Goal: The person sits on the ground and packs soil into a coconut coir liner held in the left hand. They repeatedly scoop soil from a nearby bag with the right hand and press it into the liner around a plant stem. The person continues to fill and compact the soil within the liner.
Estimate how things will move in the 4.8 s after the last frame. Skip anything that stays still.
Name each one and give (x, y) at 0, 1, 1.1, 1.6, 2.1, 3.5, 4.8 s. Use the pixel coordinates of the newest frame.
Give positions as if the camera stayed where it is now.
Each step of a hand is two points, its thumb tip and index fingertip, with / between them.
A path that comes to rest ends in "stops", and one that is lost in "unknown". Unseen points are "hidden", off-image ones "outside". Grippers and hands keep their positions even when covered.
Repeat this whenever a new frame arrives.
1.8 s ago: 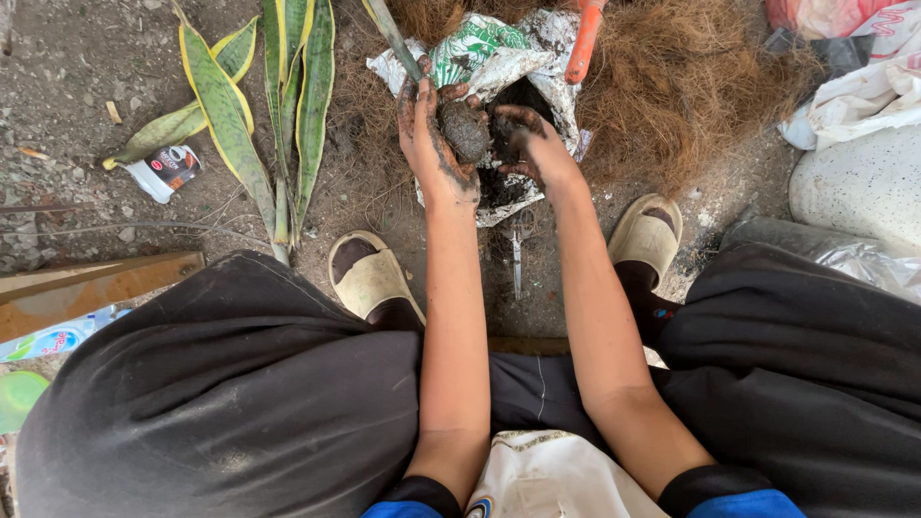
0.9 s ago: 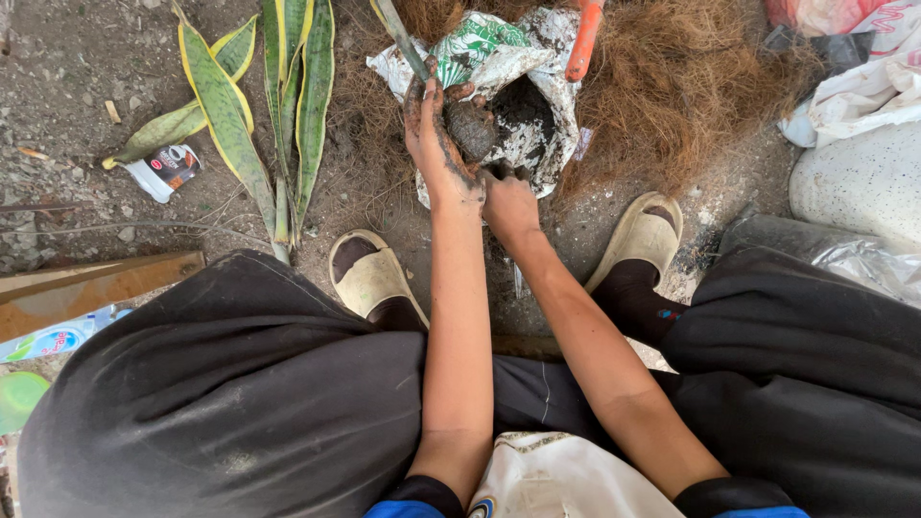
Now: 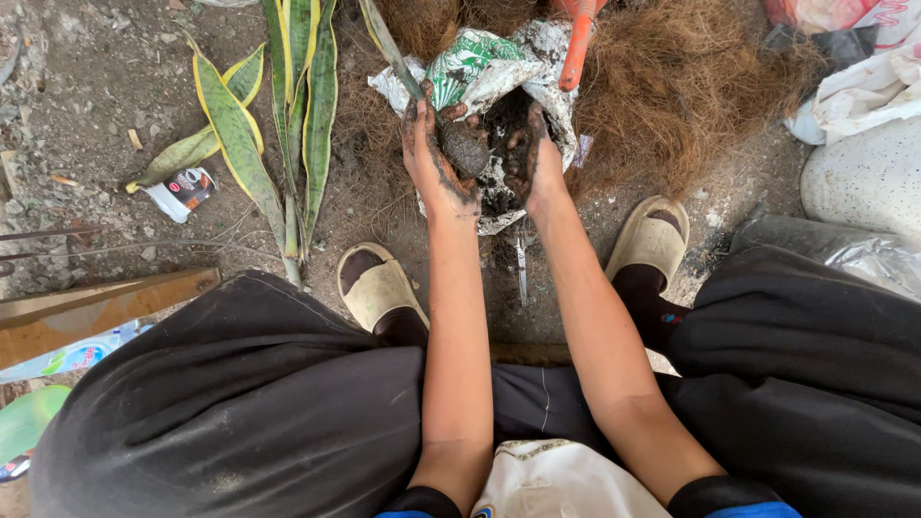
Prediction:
soil ball with snake plant cutting: (463, 145) (464, 147) (465, 148) (465, 146) (464, 149) (471, 124) (484, 147)
clump of wet dark soil: (518, 152) (509, 150) (514, 151) (499, 132) (513, 145) (501, 100) hidden
left hand: (420, 108)/(429, 95) (423, 107)/(434, 96) (423, 111)/(433, 97) (422, 107)/(430, 93) (424, 112)/(431, 99) (423, 108)/(419, 94) (442, 94)/(457, 80)
right hand: (535, 99)/(515, 134) (514, 115)/(502, 115) (518, 106)/(505, 119) (514, 96)/(493, 110) (532, 89)/(519, 123) (486, 110)/(486, 86) (501, 102)/(492, 102)

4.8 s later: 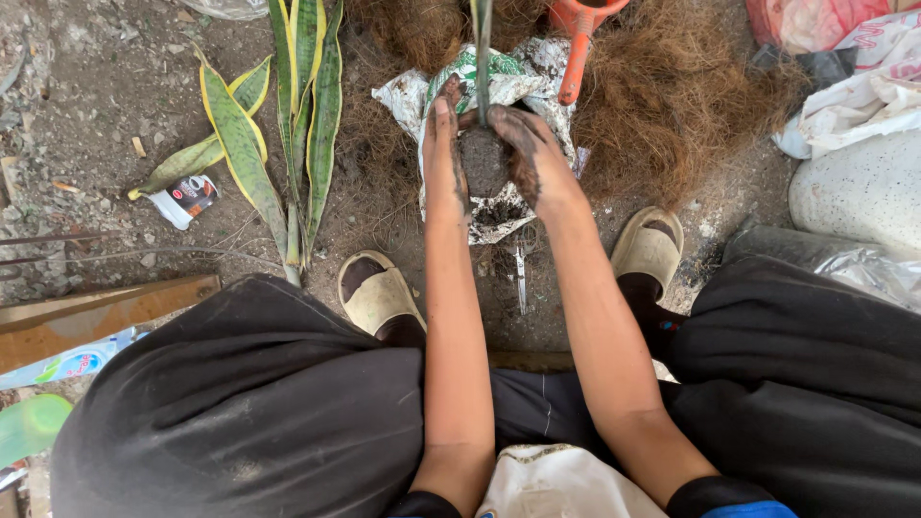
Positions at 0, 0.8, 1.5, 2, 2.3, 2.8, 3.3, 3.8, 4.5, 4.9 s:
soil ball with snake plant cutting: (484, 158) (492, 138) (500, 145) (510, 140) (500, 145) (505, 146) (505, 144) (492, 147) (493, 148) (504, 149)
left hand: (443, 106)/(457, 93) (464, 106)/(462, 82) (474, 115)/(464, 77) (496, 122)/(473, 78) (469, 108)/(455, 82) (503, 138)/(493, 97) (459, 114)/(463, 98) (456, 121)/(450, 88) (459, 134)/(454, 96) (461, 118)/(454, 85)
right hand: (501, 115)/(492, 115) (505, 107)/(495, 110) (497, 109)/(490, 118) (508, 108)/(500, 113) (506, 107)/(492, 115) (507, 109)/(499, 112) (513, 101)/(497, 98) (488, 117)/(478, 122) (496, 104)/(479, 119) (518, 102)/(505, 101)

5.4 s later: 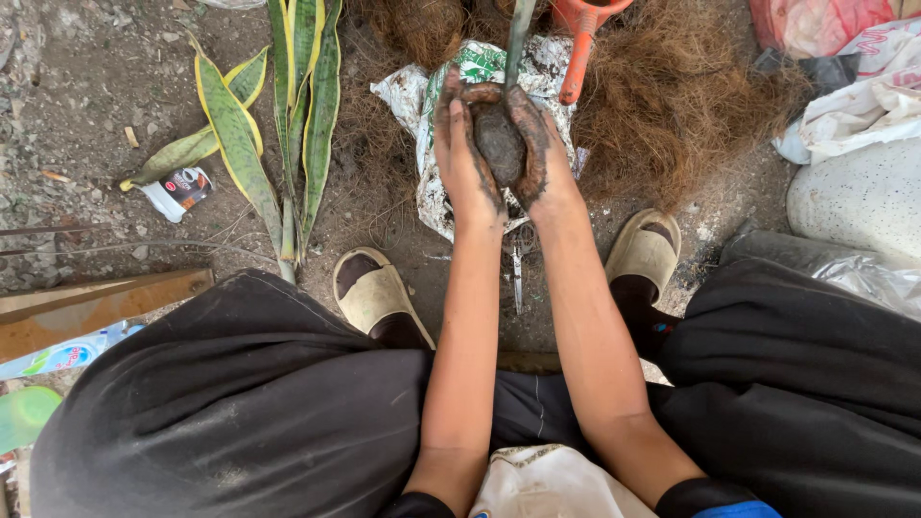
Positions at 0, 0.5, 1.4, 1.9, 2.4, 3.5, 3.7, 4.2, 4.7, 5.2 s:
soil ball with snake plant cutting: (497, 144) (493, 145) (469, 141) (477, 152) (451, 149) (437, 147) (439, 148) stops
left hand: (459, 103)/(463, 81) (471, 119)/(457, 76) (421, 105)/(439, 84) (442, 116)/(439, 93) (419, 105)/(442, 90) (391, 113)/(411, 87) (394, 115)/(411, 89) (397, 113)/(415, 87) (394, 112)/(410, 87) (401, 112)/(417, 87)
right hand: (510, 102)/(489, 104) (494, 107)/(482, 108) (488, 103)/(463, 102) (466, 117)/(460, 128) (506, 122)/(490, 116) (465, 215)/(467, 176) (448, 216)/(468, 191) (457, 216)/(467, 189) (464, 217)/(467, 184) (485, 235)/(480, 203)

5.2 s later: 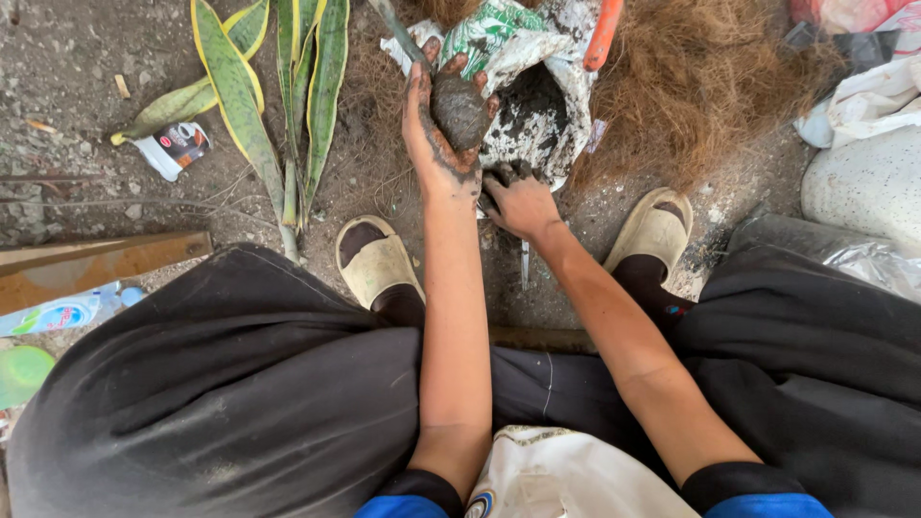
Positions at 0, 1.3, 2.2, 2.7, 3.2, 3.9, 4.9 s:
left hand: (413, 72)/(431, 45) (424, 73)/(440, 51) (424, 75)/(441, 52) (424, 77)/(441, 53) (426, 76)/(441, 54) stops
right hand: (490, 209)/(486, 176) (524, 88)/(509, 88) (515, 97)/(511, 90) (520, 91)/(506, 111) (521, 87)/(496, 92) stops

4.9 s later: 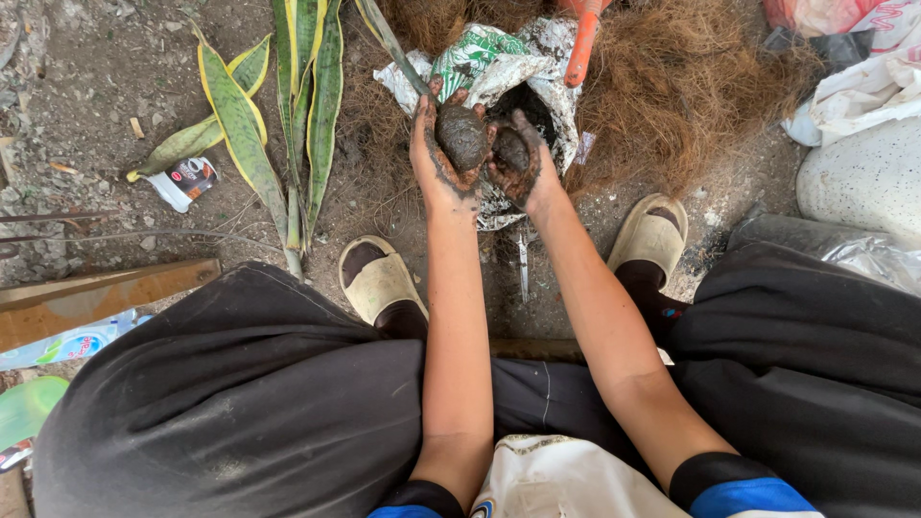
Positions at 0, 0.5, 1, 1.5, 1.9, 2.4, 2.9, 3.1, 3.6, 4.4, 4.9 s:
soil ball with snake plant cutting: (460, 135) (463, 135) (462, 136) (462, 139) (463, 137) (465, 130) (509, 129) (525, 112) (505, 96) (507, 83) (515, 94)
clump of wet dark soil: (511, 148) (513, 157) (509, 160) (517, 150) (512, 109) (495, 126) hidden hidden hidden hidden hidden
left hand: (421, 104)/(435, 85) (423, 103)/(437, 83) (424, 103)/(439, 84) (425, 101)/(436, 86) (415, 104)/(438, 95) (427, 107)/(428, 89) (468, 93)/(479, 65) (508, 74)/(507, 54) (474, 34)/(476, 37) (497, 51)/(502, 23) (521, 75)/(521, 29)
right hand: (514, 107)/(487, 119) (511, 110)/(503, 133) (518, 104)/(494, 120) (542, 96)/(513, 119) (529, 70)/(517, 63) (495, 124)/(501, 109) (528, 79)/(499, 90) (534, 58)/(508, 76) (535, 55)/(508, 58) (508, 47)/(493, 50) (523, 49)/(504, 45)

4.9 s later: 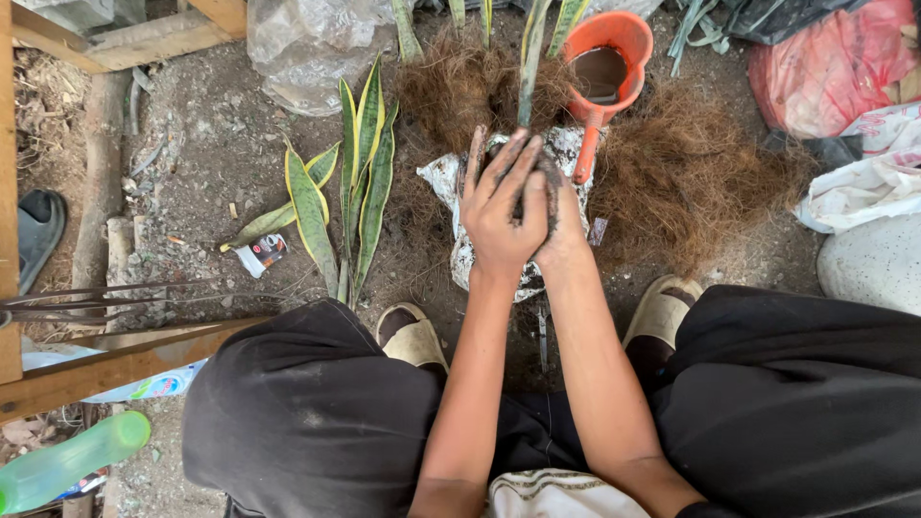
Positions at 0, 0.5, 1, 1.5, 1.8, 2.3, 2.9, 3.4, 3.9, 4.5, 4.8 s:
soil ball with snake plant cutting: (530, 190) (530, 191) (516, 195) (528, 208) (520, 200) (525, 216) (536, 212) (523, 207) (535, 208) (530, 206) (508, 196)
left hand: (530, 179)/(529, 146) (499, 177)/(497, 140) (491, 177)/(495, 144) (524, 193)/(527, 157) (480, 173)/(480, 143) (516, 196)/(522, 170) (511, 187)/(509, 146) (508, 190)/(504, 153) (519, 194)/(518, 152) (520, 203)/(498, 156) (480, 175)/(476, 142)
right hand: (539, 153)/(524, 149) (553, 150)/(524, 148) (533, 162)/(512, 165) (535, 171)/(522, 169) (543, 157)/(512, 163) (531, 173)/(518, 168) (549, 164)/(535, 165) (531, 168)/(518, 167) (534, 167)/(522, 168) (537, 166)/(520, 167) (524, 168)/(506, 168)

